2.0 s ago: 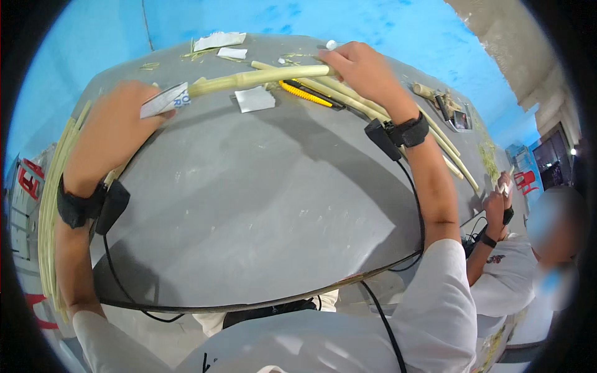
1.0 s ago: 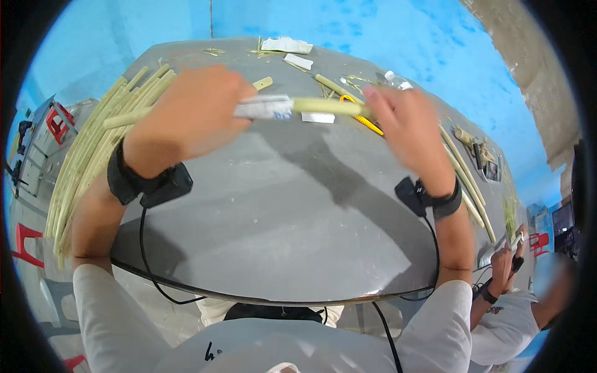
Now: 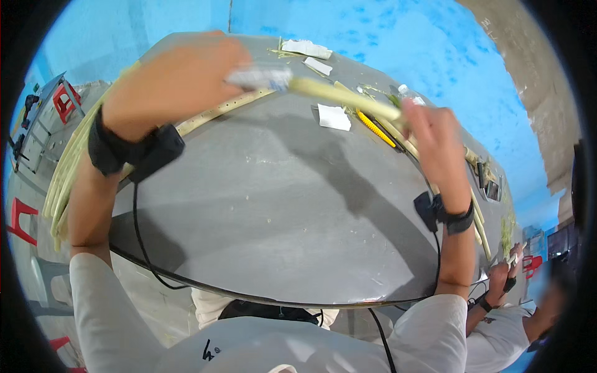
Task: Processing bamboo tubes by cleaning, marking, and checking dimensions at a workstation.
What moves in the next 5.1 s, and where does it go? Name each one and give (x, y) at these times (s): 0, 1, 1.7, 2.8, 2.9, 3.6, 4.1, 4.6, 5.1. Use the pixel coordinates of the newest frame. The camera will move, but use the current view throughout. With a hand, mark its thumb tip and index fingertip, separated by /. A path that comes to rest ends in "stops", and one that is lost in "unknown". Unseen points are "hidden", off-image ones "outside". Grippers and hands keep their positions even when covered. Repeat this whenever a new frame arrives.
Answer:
pale bamboo tube: (266, 79) (274, 86) (286, 73) (266, 83) (269, 80) (348, 58) (293, 60) (270, 45) (263, 38)
creased white sandpaper sheet: (258, 78) (264, 85) (258, 72) (251, 91) (252, 86) (344, 59) (311, 68) (313, 47) (292, 41)
left hand: (235, 92)/(228, 78) (233, 87)/(240, 70) (233, 86)/(245, 67) (241, 97)/(253, 73) (246, 100)/(258, 75) (341, 93)/(334, 65) (304, 95)/(298, 64) (307, 72)/(278, 42) (287, 68)/(263, 39)
right hand: (401, 104)/(409, 131) (412, 93)/(418, 124) (419, 91)/(419, 107) (385, 120)/(408, 103) (384, 119)/(407, 103) (425, 106)/(427, 91) (402, 109)/(398, 95) (409, 58)/(407, 75) (415, 50)/(413, 63)

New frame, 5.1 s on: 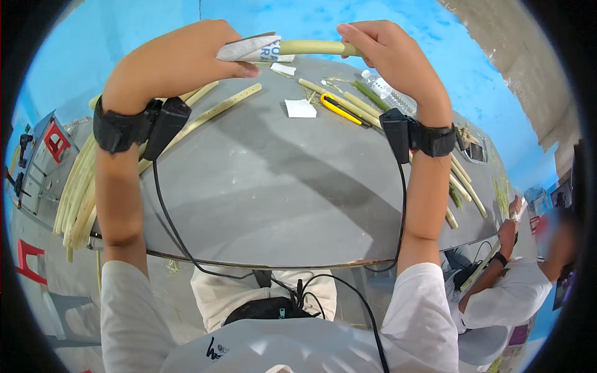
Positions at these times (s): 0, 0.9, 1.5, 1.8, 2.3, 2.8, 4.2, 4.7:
pale bamboo tube: (229, 51) (251, 44) (270, 159) (251, 153) (270, 157) (263, 169) (264, 191) (264, 191)
creased white sandpaper sheet: (249, 49) (248, 43) (256, 164) (234, 153) (234, 159) (228, 152) (279, 135) (281, 141)
left hand: (248, 69)/(229, 52) (242, 64)/(225, 50) (256, 164)/(265, 140) (241, 164)/(241, 131) (244, 157)/(231, 153) (233, 131)/(220, 134) (279, 111)/(268, 114) (272, 107)/(261, 115)
right hand: (349, 33)/(355, 45) (361, 29)/(373, 49) (378, 95)/(389, 106) (365, 116)/(375, 121) (372, 115)/(380, 120) (365, 124)/(376, 130) (316, 137)/(313, 135) (319, 137)/(319, 128)

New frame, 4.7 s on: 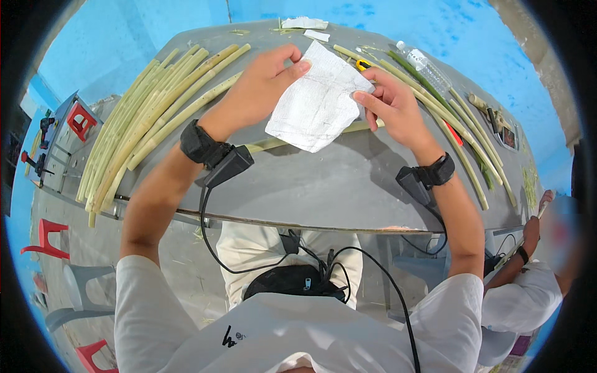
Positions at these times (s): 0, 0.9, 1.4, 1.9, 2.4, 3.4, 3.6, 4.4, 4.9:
pale bamboo tube: (303, 136) (303, 136) (303, 136) (303, 136) (303, 136) (303, 136) (299, 135) (292, 97) (290, 97)
creased white sandpaper sheet: (317, 98) (534, 130) hidden hidden hidden hidden hidden hidden hidden
white sandpaper sheet with blue print: hidden hidden hidden hidden hidden (295, 76) (283, 75) (302, 97) (306, 97)
left hand: (308, 64)/(297, 73) (317, 82)/(295, 83) (313, 93)/(294, 93) (308, 97)/(289, 99) (309, 102)/(290, 103) (284, 83)/(280, 77) (270, 73)/(276, 64) (294, 118)/(292, 97) (295, 100)/(292, 95)
right hand: (356, 96)/(355, 88) (522, 125)/(523, 124) (523, 175)/(518, 180) (520, 180)/(516, 184) (529, 158)/(525, 161) (383, 108)/(373, 91) (374, 131)/(369, 120) (371, 99)/(383, 98) (377, 100)/(392, 106)

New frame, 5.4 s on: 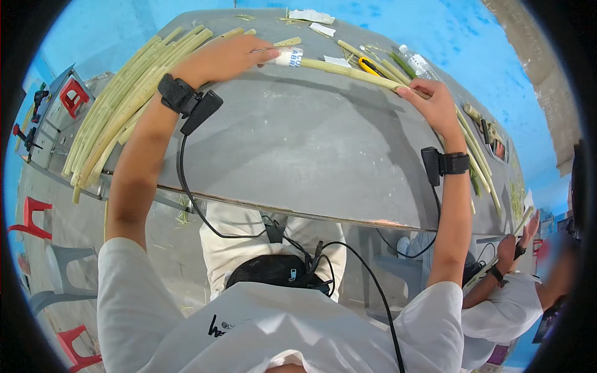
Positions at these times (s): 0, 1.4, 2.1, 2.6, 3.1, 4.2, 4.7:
pale bamboo tube: (306, 63) (299, 74) (309, 71) (320, 70) (321, 76) (313, 70) (323, 63)
white sandpaper sheet with blue print: (283, 58) (273, 68) (271, 66) (267, 60) (263, 67) (266, 70) (267, 65)
left hand: (274, 52)/(269, 53) (269, 62)/(263, 62) (264, 66)/(264, 61) (266, 51)/(257, 53) (264, 58)/(255, 60) (274, 58)/(256, 69) (276, 71)/(254, 71)
right hand: (397, 89)/(410, 98) (398, 103)/(404, 113) (402, 104)/(412, 111) (401, 101)/(409, 105) (395, 106)/(403, 110) (393, 97)/(404, 96) (399, 93)/(415, 90)

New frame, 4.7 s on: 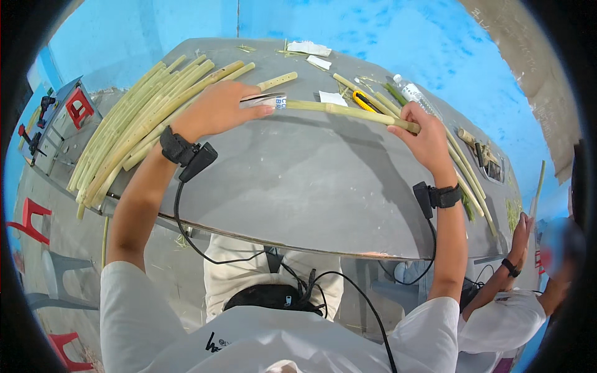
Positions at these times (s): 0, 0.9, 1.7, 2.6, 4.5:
pale bamboo tube: (314, 106) (311, 117) (294, 124) (318, 72) (297, 77)
white sandpaper sheet with blue print: (264, 102) (272, 113) (270, 122) (310, 65) (301, 74)
left hand: (272, 109)/(253, 107) (278, 118)/(262, 110) (277, 126)/(258, 119) (311, 67)/(297, 58) (301, 78)/(285, 74)
right hand: (391, 127)/(406, 123) (386, 129)/(398, 131) (383, 131)/(390, 146) (410, 98)/(414, 122) (382, 84)/(393, 102)

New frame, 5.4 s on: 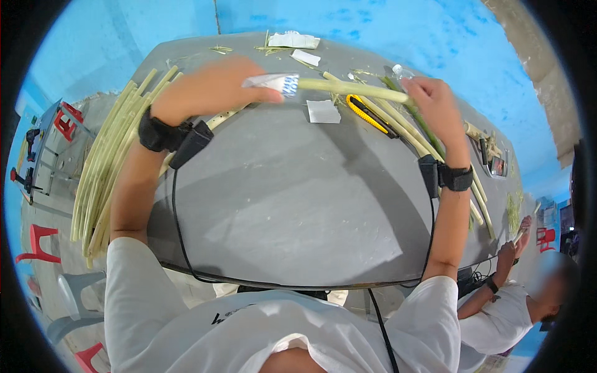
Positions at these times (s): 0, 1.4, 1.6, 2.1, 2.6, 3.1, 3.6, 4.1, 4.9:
pale bamboo tube: (294, 84) (267, 90) (296, 80) (290, 90) (283, 101) (328, 131) stops
white sandpaper sheet with blue print: (272, 84) (295, 91) (278, 79) (288, 89) (301, 101) (292, 134) stops
worn white sandpaper sheet: (294, 40) (294, 40) (294, 40) (294, 40) (294, 40) (300, 40) (297, 51) (329, 40) (488, 88)
left hand: (278, 100)/(253, 90) (297, 107)/(280, 88) (279, 88)/(264, 72) (289, 100)/(273, 84) (299, 112)/(283, 101) (285, 45)/(274, 41) (287, 62)/(281, 46) (304, 48)/(302, 33) (278, 132)/(279, 103)
right hand: (406, 82)/(410, 92) (376, 87)/(380, 99) (397, 83)/(402, 94) (394, 88)/(397, 95) (388, 91)/(394, 100) (393, 96)/(394, 104) (395, 97)/(398, 108) (385, 88)/(384, 86) (496, 107)/(497, 101)

